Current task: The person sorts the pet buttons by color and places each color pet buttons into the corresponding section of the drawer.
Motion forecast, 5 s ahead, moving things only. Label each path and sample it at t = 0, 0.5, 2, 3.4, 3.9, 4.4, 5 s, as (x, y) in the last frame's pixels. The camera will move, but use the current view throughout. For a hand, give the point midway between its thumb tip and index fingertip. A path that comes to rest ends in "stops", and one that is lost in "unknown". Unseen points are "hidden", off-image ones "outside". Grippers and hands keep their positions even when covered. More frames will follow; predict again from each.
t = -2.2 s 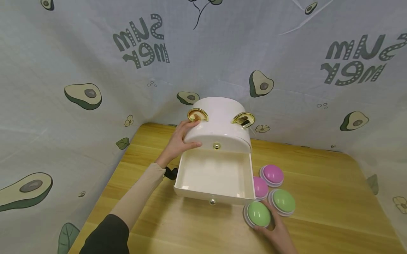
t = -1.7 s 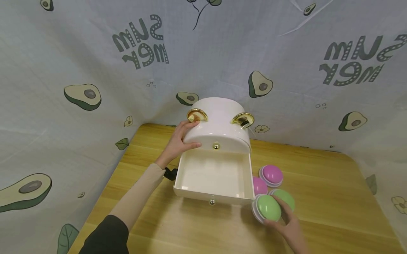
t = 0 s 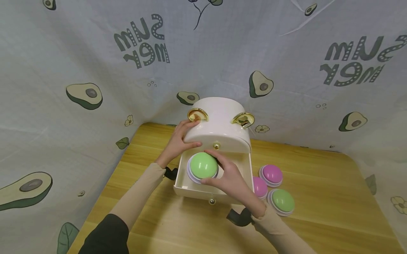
green pet button: (203, 167) (195, 171) (196, 181) stops
right hand: (209, 166) (202, 170) (226, 163) (304, 181) (303, 194) (298, 201) (294, 202)

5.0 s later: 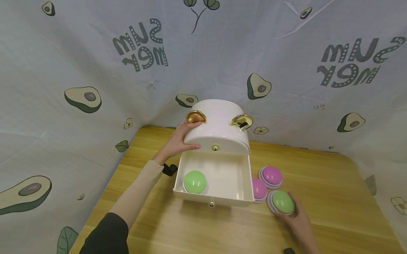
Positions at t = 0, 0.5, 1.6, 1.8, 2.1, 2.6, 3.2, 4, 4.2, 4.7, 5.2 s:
green pet button: (282, 203) (290, 195) (249, 167) (244, 169) (237, 173) (231, 177) (231, 178) (223, 183) stops
right hand: (293, 203) (303, 196) (261, 168) (255, 169) (246, 172) (240, 178) (239, 178) (239, 178) (243, 177) (240, 198) (223, 222)

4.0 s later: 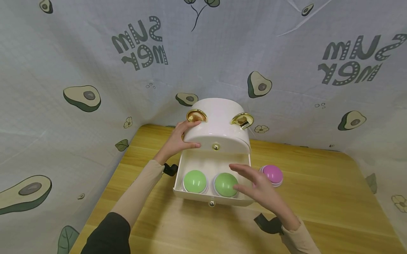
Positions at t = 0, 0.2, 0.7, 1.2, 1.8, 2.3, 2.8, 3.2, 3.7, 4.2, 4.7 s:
white rectangular drawer with gold knob: (214, 180) (214, 180) (214, 180) (214, 180) (214, 180) (214, 180) (215, 177) (215, 172) (215, 167) (216, 162) (216, 158)
right hand: (240, 177) (244, 176) (241, 197) (224, 221) (220, 215) (220, 213) (221, 208) (221, 196) (221, 184) (220, 172) (219, 165)

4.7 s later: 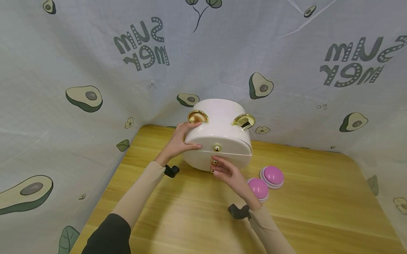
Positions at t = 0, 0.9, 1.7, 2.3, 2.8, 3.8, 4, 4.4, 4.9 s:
right hand: (220, 166) (219, 165) (220, 165) (226, 171) (228, 178) (218, 174) (218, 174) (218, 175) (217, 180)

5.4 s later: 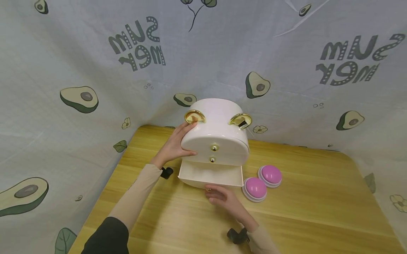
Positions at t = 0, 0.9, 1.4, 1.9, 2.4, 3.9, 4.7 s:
white curved drawer with gold knob: (211, 176) (211, 186) stops
right hand: (214, 195) (214, 220) (216, 221) (230, 220) (271, 188) (264, 190) (270, 187)

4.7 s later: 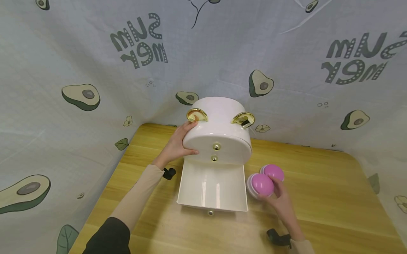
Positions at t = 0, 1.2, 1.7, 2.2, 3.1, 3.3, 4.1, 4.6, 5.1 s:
pink pet button: (261, 186) (213, 187) (197, 189) (198, 190) (209, 194) stops
right hand: (273, 187) (223, 187) (205, 189) (206, 190) (212, 185) (221, 181) (265, 176) (280, 175) (288, 177)

